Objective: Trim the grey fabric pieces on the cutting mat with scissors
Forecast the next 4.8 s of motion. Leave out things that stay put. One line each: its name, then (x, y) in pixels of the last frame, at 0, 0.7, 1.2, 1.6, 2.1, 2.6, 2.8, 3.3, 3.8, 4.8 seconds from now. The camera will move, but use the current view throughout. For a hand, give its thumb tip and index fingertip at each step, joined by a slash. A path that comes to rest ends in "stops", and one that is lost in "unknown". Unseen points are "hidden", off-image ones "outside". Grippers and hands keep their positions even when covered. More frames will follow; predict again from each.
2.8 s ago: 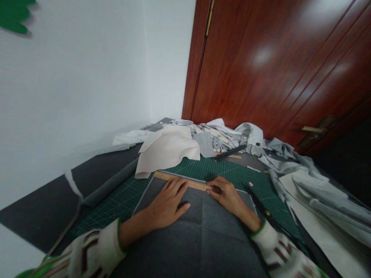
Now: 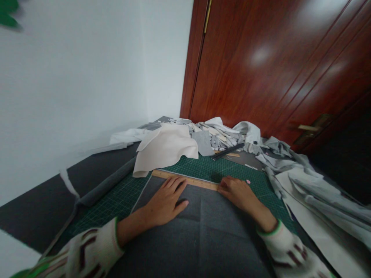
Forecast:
small pink tailor's chalk: (248, 181) (248, 181) (248, 181) (245, 180) (240, 177) (236, 175) (213, 170) (165, 165) (157, 171) (166, 173)
right hand: (221, 187)/(222, 189) (226, 191)/(227, 191) (250, 182)/(251, 186) (247, 180)/(250, 182) (246, 180)/(249, 181) (235, 175)/(238, 179) (213, 170)/(215, 173) (168, 167)/(170, 170) (161, 170)/(162, 173) (168, 171)/(171, 174)

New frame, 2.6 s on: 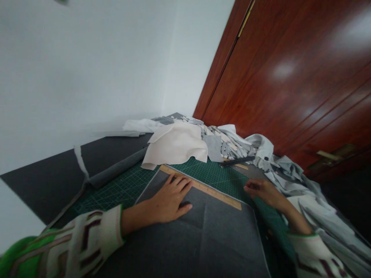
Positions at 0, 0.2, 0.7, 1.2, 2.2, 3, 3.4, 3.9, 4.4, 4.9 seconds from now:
wooden ruler: (198, 185) (197, 185) (190, 182) (188, 182) (188, 183) (190, 183) stops
small pink tailor's chalk: (246, 188) (226, 177) (177, 162) (168, 166) (176, 171) (187, 176) (192, 178) (204, 184) (215, 189) (216, 189)
right hand: (243, 187)/(246, 192) (223, 177)/(224, 181) (177, 164)/(178, 167) (169, 166)/(169, 169) (176, 168)/(177, 172) (186, 178)/(187, 177) (189, 180)/(193, 180) (206, 182)/(206, 186) (216, 188)/(215, 191) (216, 188)/(217, 192)

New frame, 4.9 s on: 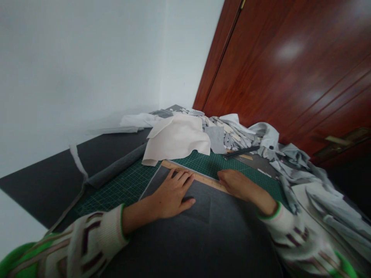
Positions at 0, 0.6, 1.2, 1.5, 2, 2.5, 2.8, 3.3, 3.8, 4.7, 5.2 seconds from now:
small pink tailor's chalk: (220, 181) (226, 185) (232, 189) (231, 190) (230, 190) (232, 192) (230, 194) (231, 193) (232, 193) (231, 191) (235, 185)
left hand: (195, 200)/(196, 177) (194, 200)/(197, 179) (192, 200)/(197, 179) (192, 200)/(196, 178) (193, 200)/(197, 179) (192, 199)/(197, 178) (192, 199)/(197, 178) (192, 198)/(197, 177) (193, 198)/(198, 179) (219, 212)/(221, 188) (221, 210)/(224, 189)
right hand: (221, 180)/(221, 184) (229, 185)/(227, 191) (233, 189)/(232, 194) (233, 189)/(230, 195) (231, 191)/(230, 196) (232, 190)/(232, 196) (232, 193)/(231, 198) (231, 194)/(231, 198) (232, 193)/(231, 198) (232, 190)/(232, 195) (234, 184)/(235, 190)

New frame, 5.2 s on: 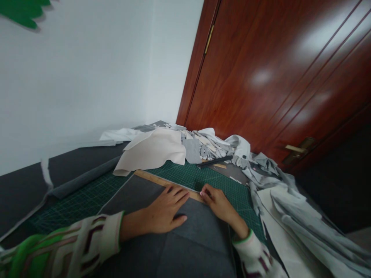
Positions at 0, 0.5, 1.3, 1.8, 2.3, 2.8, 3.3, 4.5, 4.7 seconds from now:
small pink tailor's chalk: (202, 193) (192, 186) (191, 189) (191, 189) (201, 193) (212, 197) (213, 195) (217, 198) (217, 198)
left hand: (186, 219)/(192, 197) (186, 218)/(191, 196) (184, 220)/(192, 196) (184, 218)/(191, 196) (187, 218)/(191, 196) (187, 217)/(192, 196) (184, 218)/(192, 196) (194, 219)/(200, 198) (202, 217)/(205, 199)
right hand: (201, 192)/(202, 198) (193, 184)/(193, 188) (191, 188)/(190, 193) (191, 188)/(190, 192) (204, 193)/(202, 196) (214, 196)/(212, 199) (214, 194)/(214, 199) (218, 197)/(218, 202) (218, 197)/(218, 202)

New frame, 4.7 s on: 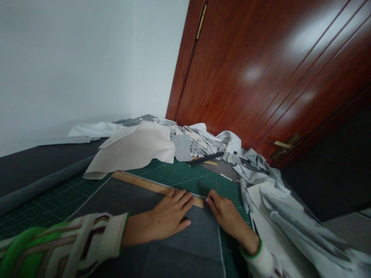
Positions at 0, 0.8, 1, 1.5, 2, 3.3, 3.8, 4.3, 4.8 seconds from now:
wooden ruler: (159, 188) (158, 188) (158, 187) (160, 188) (161, 189) (167, 191) stops
left hand: (190, 222)/(194, 201) (187, 200)/(194, 202) (189, 200)/(193, 202) (194, 202)/(195, 204) (193, 202)/(194, 203) (193, 206)/(200, 206) (192, 208)/(202, 207) stops
right hand: (208, 198)/(208, 204) (208, 197)/(208, 202) (208, 197)/(208, 201) (209, 196)/(209, 201) (214, 200)/(206, 204) (211, 207)/(208, 206) stops

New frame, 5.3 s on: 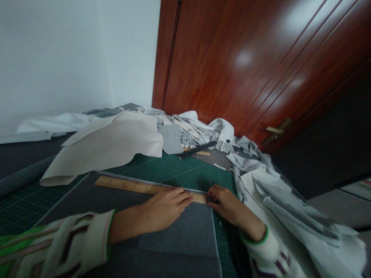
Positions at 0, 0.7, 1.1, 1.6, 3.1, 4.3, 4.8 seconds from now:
small pink tailor's chalk: hidden hidden hidden hidden (203, 187) (196, 192) (208, 194)
right hand: (210, 203)/(208, 200) (206, 202)/(203, 200) (207, 202)/(204, 201) (208, 202)/(205, 201) (202, 188)/(196, 187) (197, 190)/(197, 197) (211, 193)/(209, 197)

